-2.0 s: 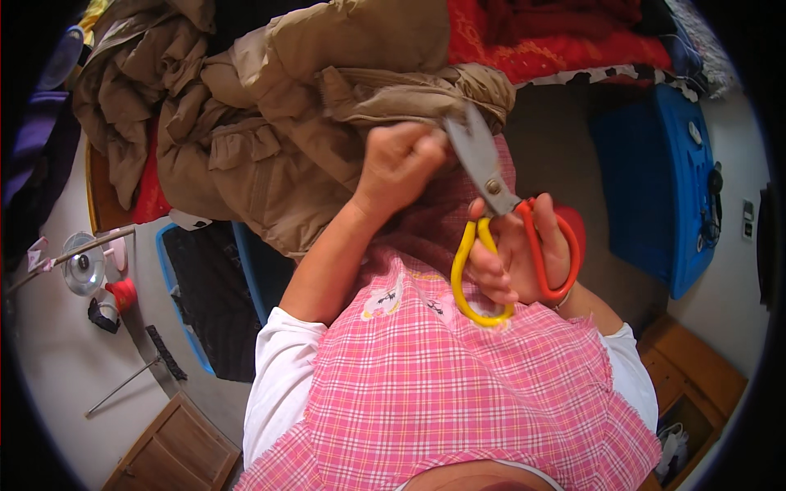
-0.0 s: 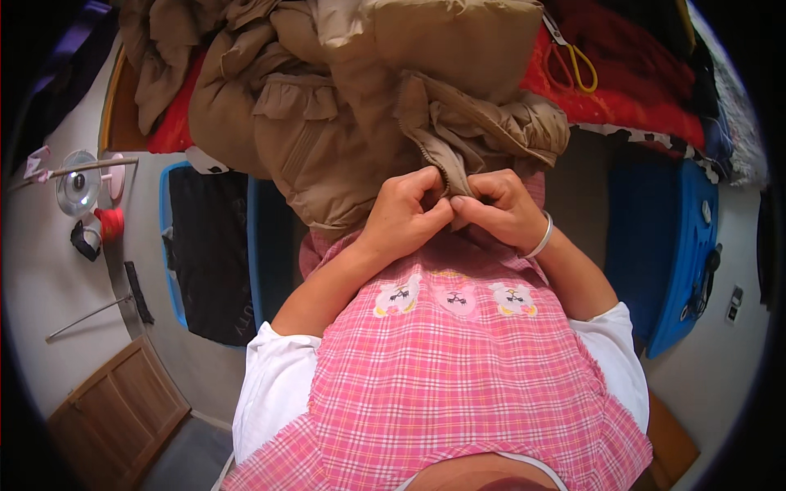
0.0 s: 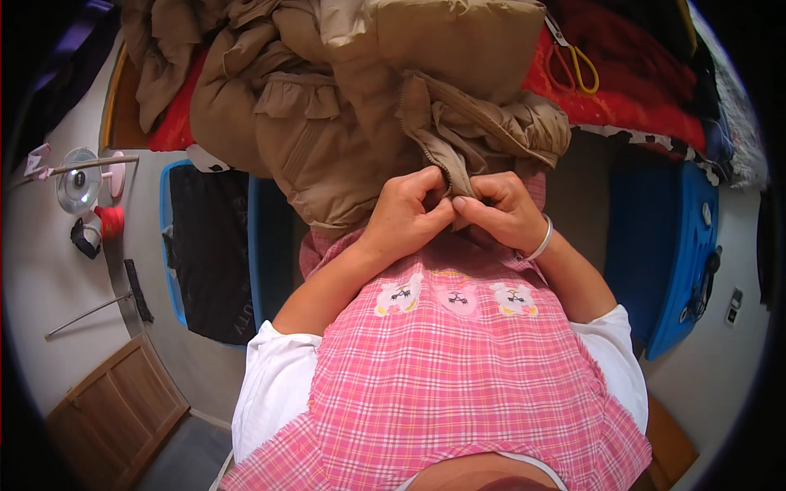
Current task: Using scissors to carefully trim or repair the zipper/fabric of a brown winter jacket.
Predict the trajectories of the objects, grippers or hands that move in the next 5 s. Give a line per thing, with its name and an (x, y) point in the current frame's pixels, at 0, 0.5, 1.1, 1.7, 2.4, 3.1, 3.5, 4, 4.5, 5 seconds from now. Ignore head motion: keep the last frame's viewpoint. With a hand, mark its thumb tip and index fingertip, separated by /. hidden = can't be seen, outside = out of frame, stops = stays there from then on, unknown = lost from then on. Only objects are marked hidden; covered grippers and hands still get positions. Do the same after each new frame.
scissors with red and yellow handles: (565, 53) (565, 53) (565, 53) (565, 53) (565, 53) (565, 53) (562, 50) (577, 68) (529, 244) (526, 250)
brown winter jacket: (368, 104) (364, 110) (370, 112) (372, 113) (370, 114) (379, 99) (387, 96) (375, 90) (371, 100) (368, 104)
left hand: (451, 203)/(437, 199) (450, 221)/(435, 218) (444, 216)/(445, 225) (452, 221)/(445, 218) (443, 217)/(451, 212) (448, 212)/(449, 209) (445, 208)/(440, 212) (455, 193)/(452, 196) (465, 169)/(470, 163) (466, 175)/(469, 168)
right hand: (457, 207)/(461, 217) (465, 229)/(473, 239) (467, 210)/(461, 217) (468, 217)/(461, 218) (463, 216)/(458, 217) (475, 199)/(469, 209) (573, 74)/(578, 63) (574, 73)/(588, 59) (534, 284)/(501, 235) (528, 274)/(504, 245)

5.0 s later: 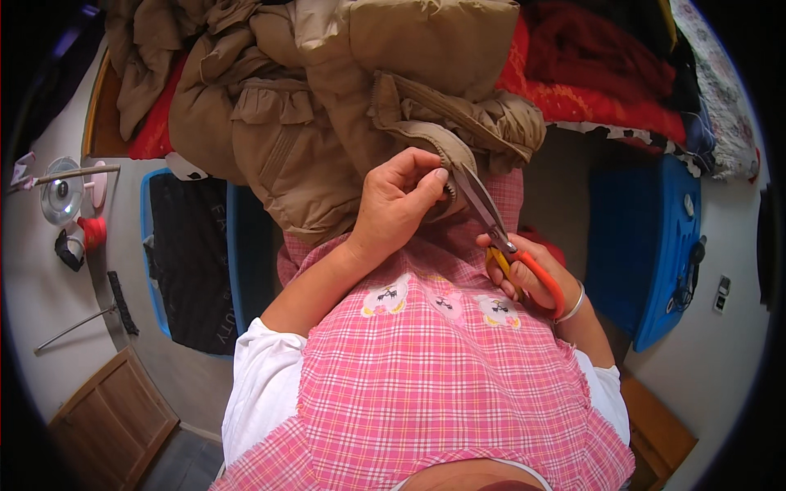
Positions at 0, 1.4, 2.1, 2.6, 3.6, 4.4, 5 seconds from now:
scissors with red and yellow handles: (504, 245) (501, 243) (512, 197) (480, 168) (512, 237) (517, 241) (513, 249)
left hand: (442, 174)/(445, 167) (433, 172)/(434, 167) (444, 182)/(445, 183) (446, 212)/(432, 219) (446, 198)/(444, 209) (445, 207)/(436, 206) (446, 204)/(437, 201)
right hand: (508, 271)/(483, 243) (500, 264)/(480, 238) (494, 224)/(495, 180) (458, 200)/(455, 160) (510, 277)/(483, 243) (525, 272)/(496, 259) (520, 278)/(494, 268)

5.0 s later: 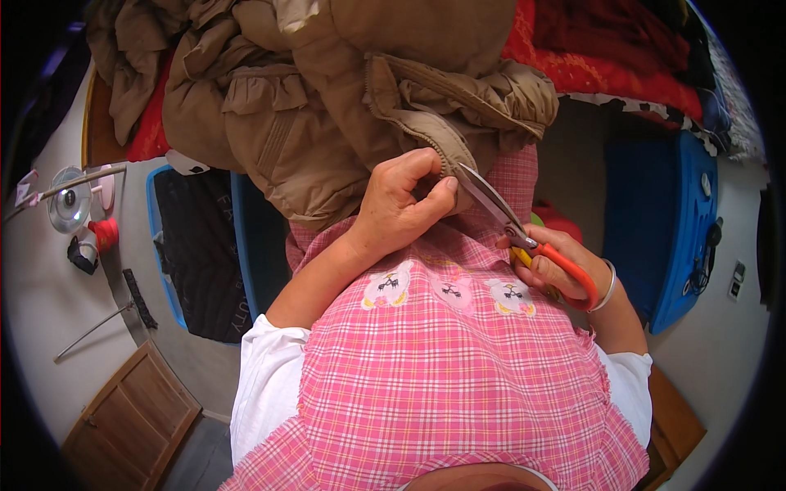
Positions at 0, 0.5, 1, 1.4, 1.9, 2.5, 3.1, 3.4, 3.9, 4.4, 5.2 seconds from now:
scissors with red and yellow handles: (521, 238) (527, 228) (490, 152) (481, 164) (480, 171) (491, 139) (516, 235) (518, 233) (516, 228) (510, 230) (493, 231)
left hand: (450, 185)/(441, 183) (457, 194)/(446, 192) (460, 207)/(449, 212) (448, 201)/(435, 201) (438, 202)/(428, 199) (450, 199)/(443, 194) (439, 174)/(436, 166) (440, 176)/(435, 168) (443, 180)/(440, 172) (437, 174)/(434, 171) (434, 174)/(426, 173)
right hand: (532, 264)/(505, 251) (534, 252)/(506, 238) (470, 187)/(465, 146) (468, 203)/(457, 162) (464, 205)/(457, 168) (477, 171)/(463, 140) (527, 259)/(493, 243) (530, 256)/(499, 244) (525, 251)/(496, 237) (513, 254)/(490, 237) (492, 255)/(473, 231)

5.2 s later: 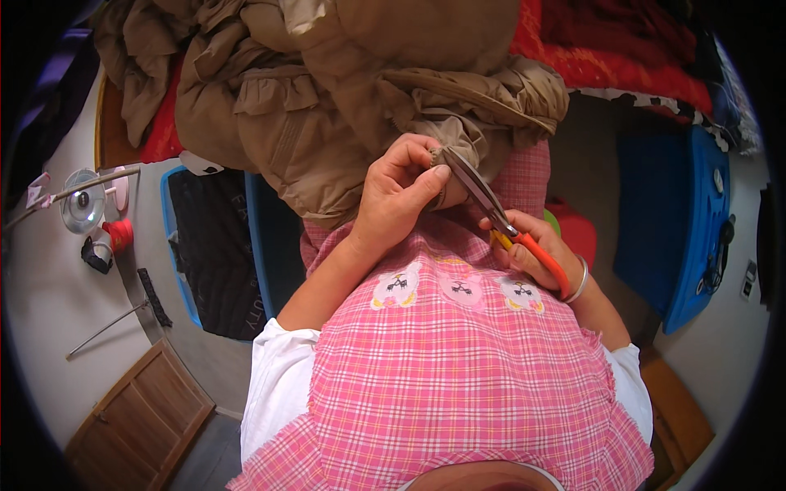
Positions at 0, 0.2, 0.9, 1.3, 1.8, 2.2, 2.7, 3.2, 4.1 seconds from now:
scissors with red and yellow handles: (504, 228) (506, 228) (576, 131) (542, 20) stops
left hand: (445, 172)/(437, 171) (440, 173)/(435, 177) (443, 180)/(435, 174) (429, 188)/(427, 186) (445, 187)/(445, 193) (456, 218)/(462, 219) (445, 253)/(425, 252) (427, 215)/(417, 220) (438, 202)/(444, 191)
right hand: (503, 252)/(485, 229) (508, 254)/(488, 230) (554, 134)/(555, 100) (541, 30)/(548, 15) (457, 198)/(470, 196) (461, 212)/(463, 217) (461, 262)/(467, 269) (472, 205)/(471, 221) (460, 198)/(454, 201)

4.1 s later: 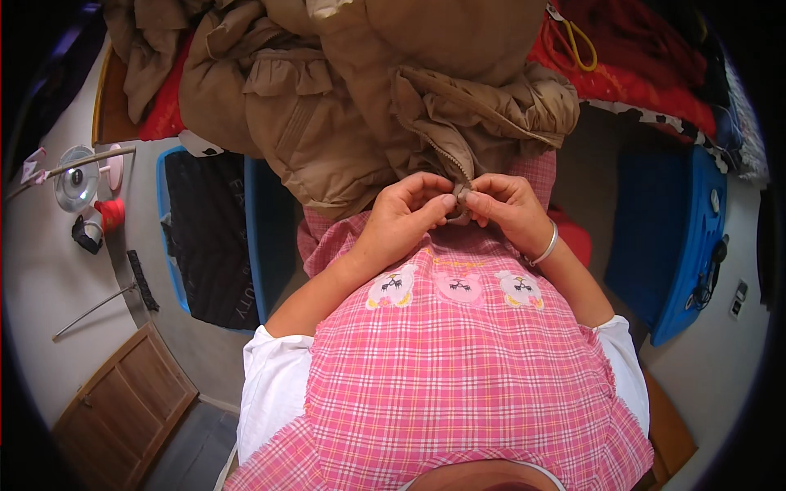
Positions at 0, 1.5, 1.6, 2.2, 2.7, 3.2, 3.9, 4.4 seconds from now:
brown winter jacket: (368, 86) (368, 90) (367, 90) (369, 90) (372, 82) (352, 81) (310, 63) (335, 77)
left hand: (447, 199)/(453, 189) (464, 220)/(464, 212) (464, 221)/(461, 219) (459, 218)/(447, 220) (452, 215)/(448, 226) (385, 159)/(412, 164) (273, 87)/(293, 83) (347, 115)/(354, 106)
right hand: (470, 196)/(462, 199) (474, 215)/(476, 220) (468, 219)/(477, 223) (470, 223)/(475, 230) (486, 183)/(486, 191) (426, 198)/(429, 192) (468, 163)/(449, 148) (575, 60)/(575, 50)

